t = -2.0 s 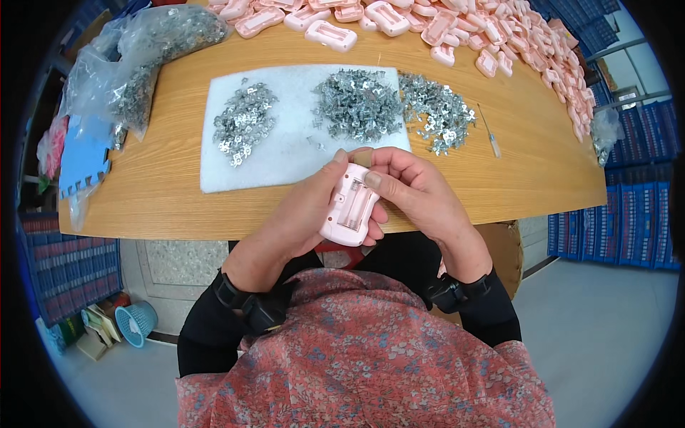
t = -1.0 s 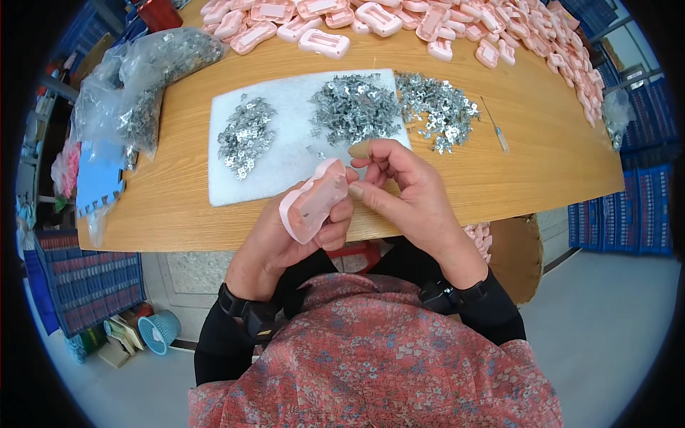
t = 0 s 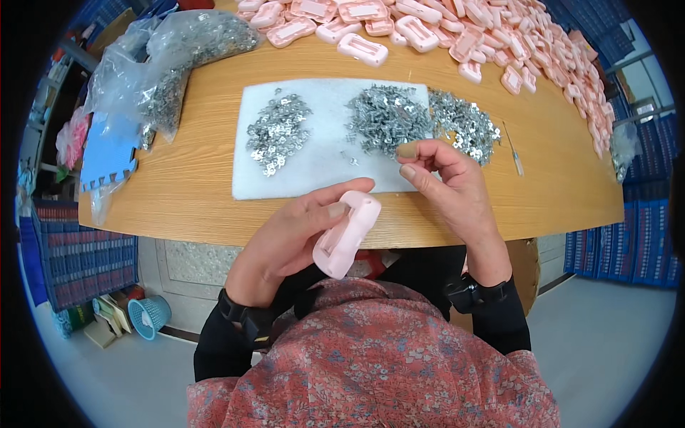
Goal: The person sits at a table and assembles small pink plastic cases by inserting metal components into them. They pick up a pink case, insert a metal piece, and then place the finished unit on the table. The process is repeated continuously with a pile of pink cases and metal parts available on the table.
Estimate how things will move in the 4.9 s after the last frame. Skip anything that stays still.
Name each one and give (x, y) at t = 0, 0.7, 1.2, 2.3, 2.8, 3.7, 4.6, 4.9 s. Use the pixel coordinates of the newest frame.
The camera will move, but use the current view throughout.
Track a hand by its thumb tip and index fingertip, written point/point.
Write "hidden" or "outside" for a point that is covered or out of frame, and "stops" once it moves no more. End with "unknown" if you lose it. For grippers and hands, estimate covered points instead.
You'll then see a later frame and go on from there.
pink plastic case: (347, 234) (288, 215) (280, 200) (320, 203) (332, 203) (310, 223) (469, 262) (501, 275)
small metal contact plate: hidden (308, 128) (316, 128) (330, 166) (336, 191) hidden hidden hidden
left hand: (344, 201)/(371, 189) (252, 192)/(297, 169) (243, 171)/(292, 153) (283, 168)/(329, 158) (332, 199)/(337, 165) (313, 194)/(346, 197) (402, 222)/(415, 225) (431, 163)/(424, 166)
right hand: (404, 173)/(402, 152) (319, 133)/(306, 122) (327, 130)/(320, 118) (337, 176)/(339, 157) (342, 183)/(341, 169) (340, 204)/(343, 194) (491, 251)/(484, 246) (523, 275)/(522, 273)

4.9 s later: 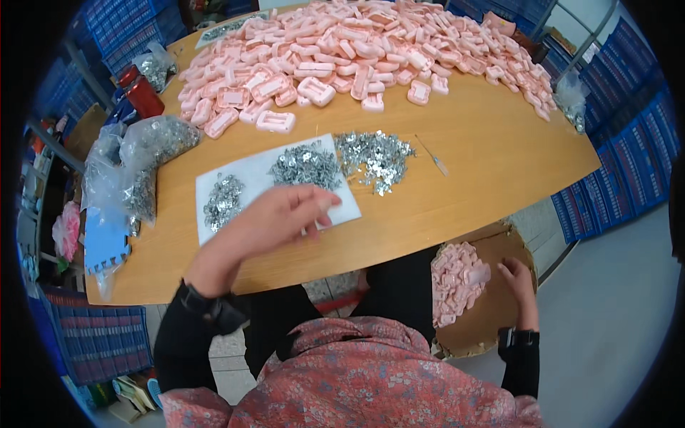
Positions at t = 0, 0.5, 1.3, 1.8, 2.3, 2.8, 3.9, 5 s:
pink plastic case: (275, 122) (275, 122) (262, 247) (330, 226) (327, 227) (316, 240) (296, 215) (312, 250)
small metal spring contact: hidden hidden (413, 149) (374, 201) (353, 222) (340, 238) (342, 245) (346, 228)
left hand: (328, 198)/(334, 202) (274, 135)/(273, 118) (259, 234)/(268, 208) (351, 228)/(342, 201) (350, 229)/(342, 199) (337, 241)/(331, 213) (264, 188)/(307, 178) (298, 233)/(325, 216)
right hand: (500, 266)/(499, 265) (473, 257)/(471, 253) (419, 153)/(418, 147) (383, 205)/(381, 193) (362, 228)/(363, 219) (350, 239)/(348, 234) (347, 247)/(343, 238) (354, 234)/(357, 222)

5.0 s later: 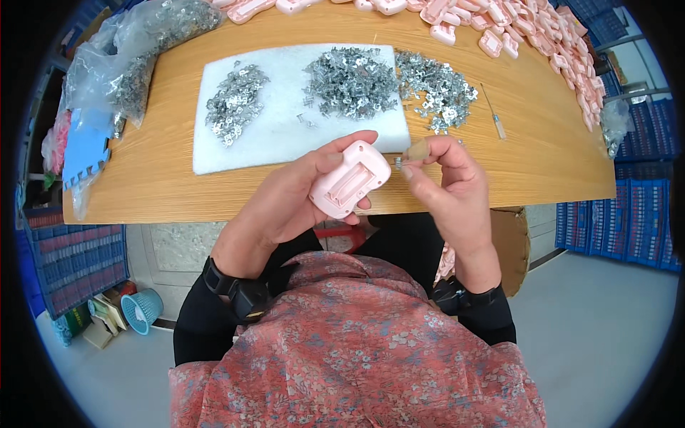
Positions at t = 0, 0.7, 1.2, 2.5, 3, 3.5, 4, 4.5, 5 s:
pink plastic case: (350, 180) (357, 176) (360, 177) (361, 181) (364, 185) (365, 185) (359, 185) (318, 168) (321, 173)
small metal spring contact: (399, 163) (376, 157) (377, 155) (370, 159) (371, 164) (371, 166) hidden hidden hidden
left hand: (338, 153)/(370, 139) (351, 153)/(369, 135) (352, 157)/(371, 138) (354, 168)/(370, 143) (360, 172)/(372, 148) (356, 167)/(374, 149) (353, 160)/(368, 145) (325, 139)/(360, 147) (331, 141)/(364, 151)
right hand: (407, 172)/(415, 159) (391, 165)/(397, 149) (390, 163)/(399, 149) (380, 162)/(390, 153) (381, 157)/(382, 158) (385, 163)/(381, 158) (394, 161)/(390, 152) (369, 174)/(366, 153) (372, 166)/(375, 145)

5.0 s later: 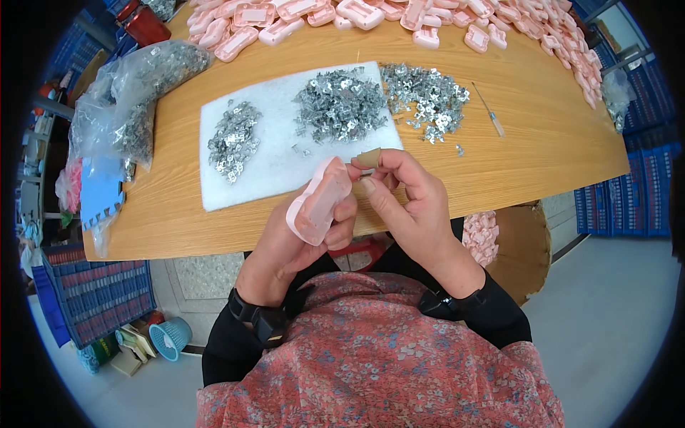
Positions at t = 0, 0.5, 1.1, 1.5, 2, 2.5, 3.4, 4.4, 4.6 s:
pink plastic case: (319, 200) (327, 192) (381, 195) (298, 229) (261, 202) (272, 187) (302, 203) stops
small metal contact tab: hidden hidden hidden hidden (280, 146) (294, 182) (289, 182) (305, 181) (306, 179)
left hand: (323, 168)/(358, 173) (329, 158)/(350, 157) (354, 196)/(363, 172) (287, 203)/(329, 191) (236, 176)/(274, 160) (286, 182)/(284, 147) (272, 174)/(312, 165) (286, 171)/(320, 159) (284, 172)/(320, 163)
right hand: (366, 187)/(367, 166) (348, 215)/(347, 180) (408, 187)/(390, 168) (333, 157)/(332, 141) (287, 145)/(284, 139) (300, 177)/(298, 157) (302, 182)/(293, 170) (312, 180)/(311, 162) (314, 179)/(314, 158)

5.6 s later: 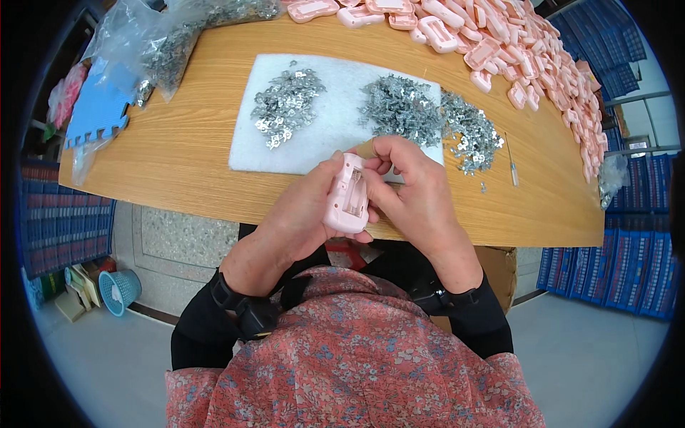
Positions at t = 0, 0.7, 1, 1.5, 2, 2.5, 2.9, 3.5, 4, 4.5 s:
left hand: (336, 154)/(374, 173) (341, 158)/(375, 172) (344, 157)/(376, 170) (343, 157)/(375, 170) (343, 161)/(376, 173) (350, 166)/(374, 175) (343, 161)/(377, 173) (345, 160)/(373, 167) (341, 158)/(376, 170) (348, 161)/(378, 181)
right hand: (369, 169)/(372, 156) (369, 177)/(369, 157) (366, 178)/(359, 160) (369, 178)/(364, 159) (373, 173)/(373, 156) (370, 182)/(362, 166) (376, 175)/(379, 153) (374, 175)/(380, 157) (370, 176)/(373, 158) (371, 178)/(367, 157)

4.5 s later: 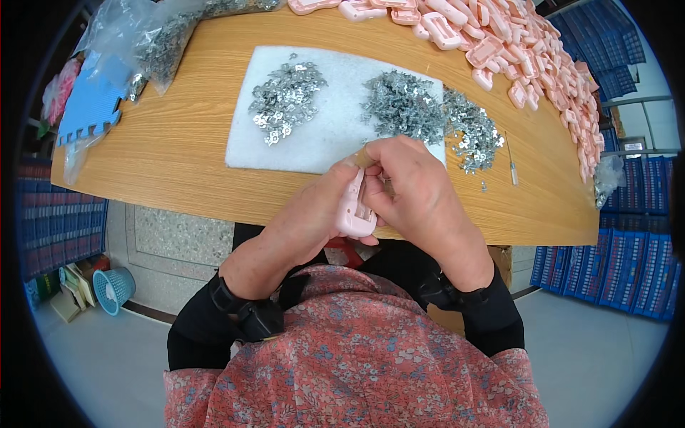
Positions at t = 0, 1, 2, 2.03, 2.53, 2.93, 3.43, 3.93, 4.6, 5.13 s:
pink plastic case: (358, 198) (359, 196) (356, 198) (355, 198) (354, 200) (364, 201) (361, 196) (331, 179) (320, 181) (326, 193)
left hand: (350, 159)/(379, 180) (351, 159)/(383, 176) (351, 152)/(375, 154) (351, 152)/(377, 155) (347, 152)/(384, 165) (356, 162)/(369, 153) (364, 167)/(380, 165) (344, 146)/(378, 159) (321, 144)/(374, 159) (333, 161)/(374, 175)
right hand: (374, 176)/(370, 155) (381, 174)/(387, 157) (372, 170)/(378, 158) (370, 171)/(374, 160) (371, 171)/(366, 163) (383, 168)/(380, 157) (405, 164)/(402, 151) (378, 176)/(391, 154) (381, 174)/(399, 152) (364, 183)/(369, 162)

